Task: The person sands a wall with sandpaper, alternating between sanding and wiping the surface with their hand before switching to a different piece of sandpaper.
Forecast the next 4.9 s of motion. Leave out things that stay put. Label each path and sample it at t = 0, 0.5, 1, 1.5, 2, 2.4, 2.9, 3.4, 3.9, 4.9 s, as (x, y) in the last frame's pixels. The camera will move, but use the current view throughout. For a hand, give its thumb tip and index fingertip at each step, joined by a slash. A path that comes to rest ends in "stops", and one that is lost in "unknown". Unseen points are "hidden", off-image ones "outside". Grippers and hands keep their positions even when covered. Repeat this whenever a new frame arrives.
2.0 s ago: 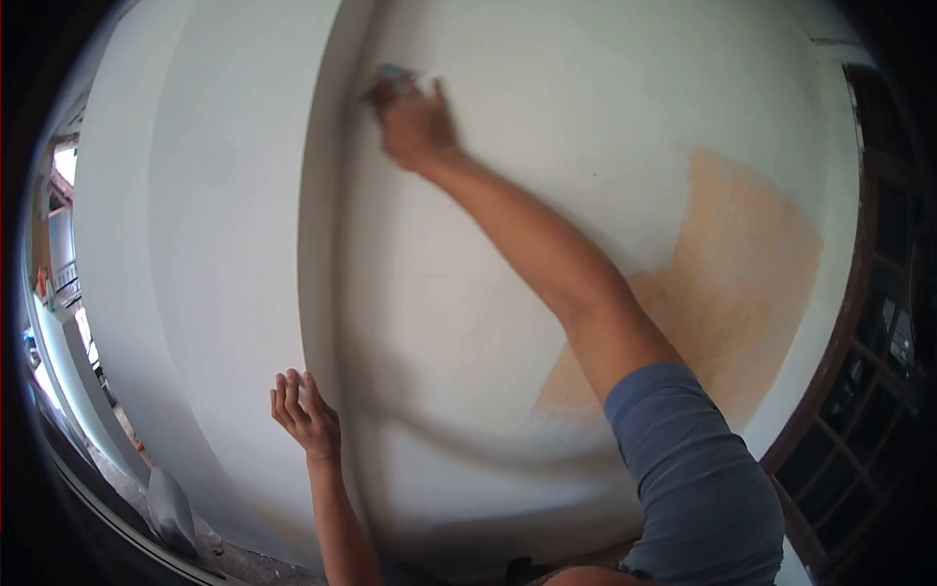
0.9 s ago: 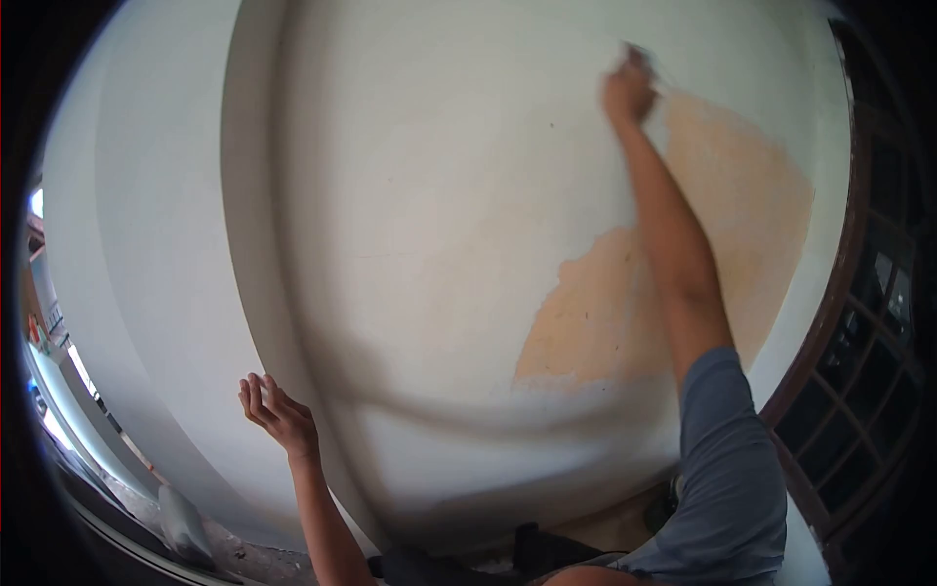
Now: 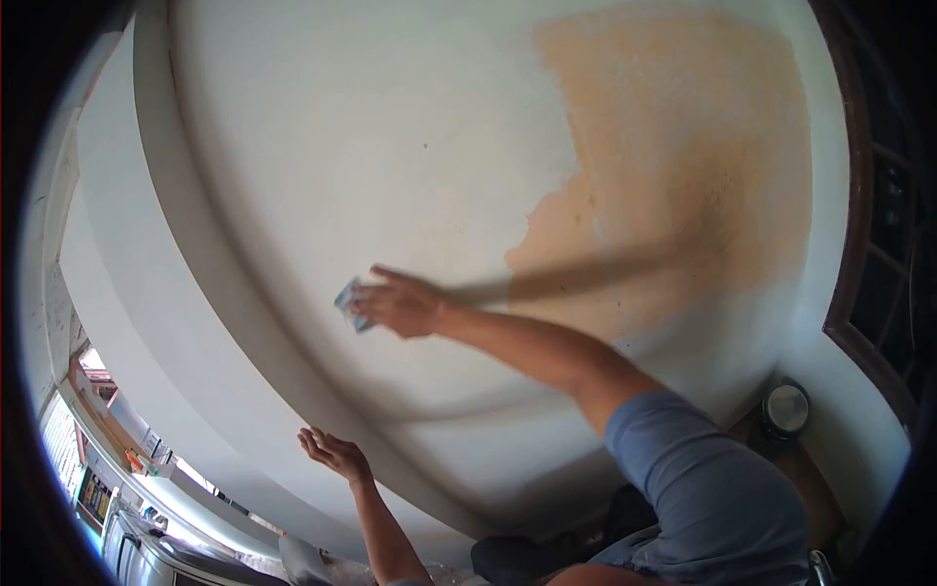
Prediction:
folded sandpaper with blue print: (354, 303) (345, 329) (404, 363) (464, 199) (501, 301) (522, 361) (528, 401) (512, 401) (506, 319) (400, 174)
right hand: (382, 311)/(358, 301) (369, 332)/(344, 322) (430, 359)/(410, 352) (475, 250)/(461, 234) (495, 236)/(486, 220) (541, 352)/(519, 351) (543, 390)/(523, 392) (527, 382)/(509, 381) (529, 341)/(511, 336) (411, 207)/(399, 187)

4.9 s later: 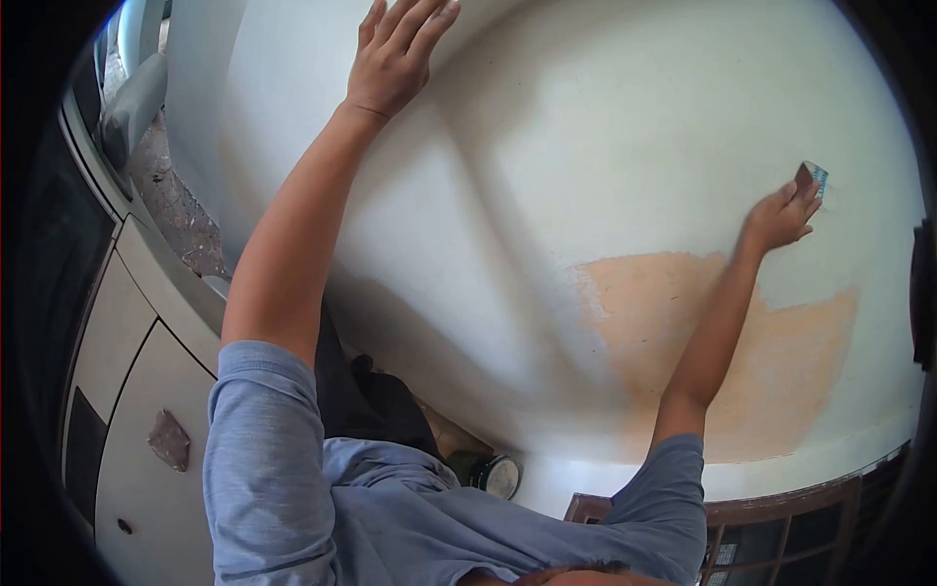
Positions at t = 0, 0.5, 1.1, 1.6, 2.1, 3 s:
folded sandpaper with blue print: (811, 182) (678, 107) (626, 64) (556, 129) (786, 333) (783, 333)
left hand: (425, 28)/outside (419, 35)/(457, 5) (416, 32)/(457, 10) (412, 32)/(442, 7) (586, 140)/(562, 79) (704, 283)/(732, 289)
right hand: (779, 177)/(791, 164) (659, 134)/(666, 105) (610, 92)/(613, 61) (577, 169)/(570, 141) (769, 329)/(784, 323) (767, 335)/(782, 331)

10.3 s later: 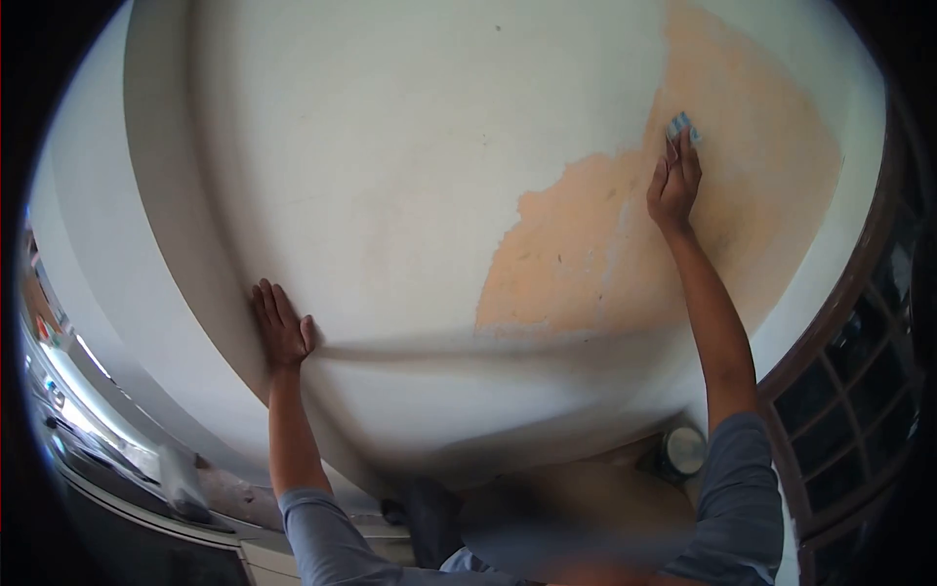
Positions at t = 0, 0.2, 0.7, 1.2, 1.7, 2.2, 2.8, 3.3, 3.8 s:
folded sandpaper with blue print: (682, 130) (679, 130) (515, 254) (623, 161) (642, 61) outside (596, 3) (664, 9) outside
right hand: (664, 160)/(672, 138) (659, 149)/(663, 124) (515, 262)/(499, 248) (616, 170)/(620, 140) (623, 91)/(624, 65) outside (548, 27)/(556, 4) outside outside

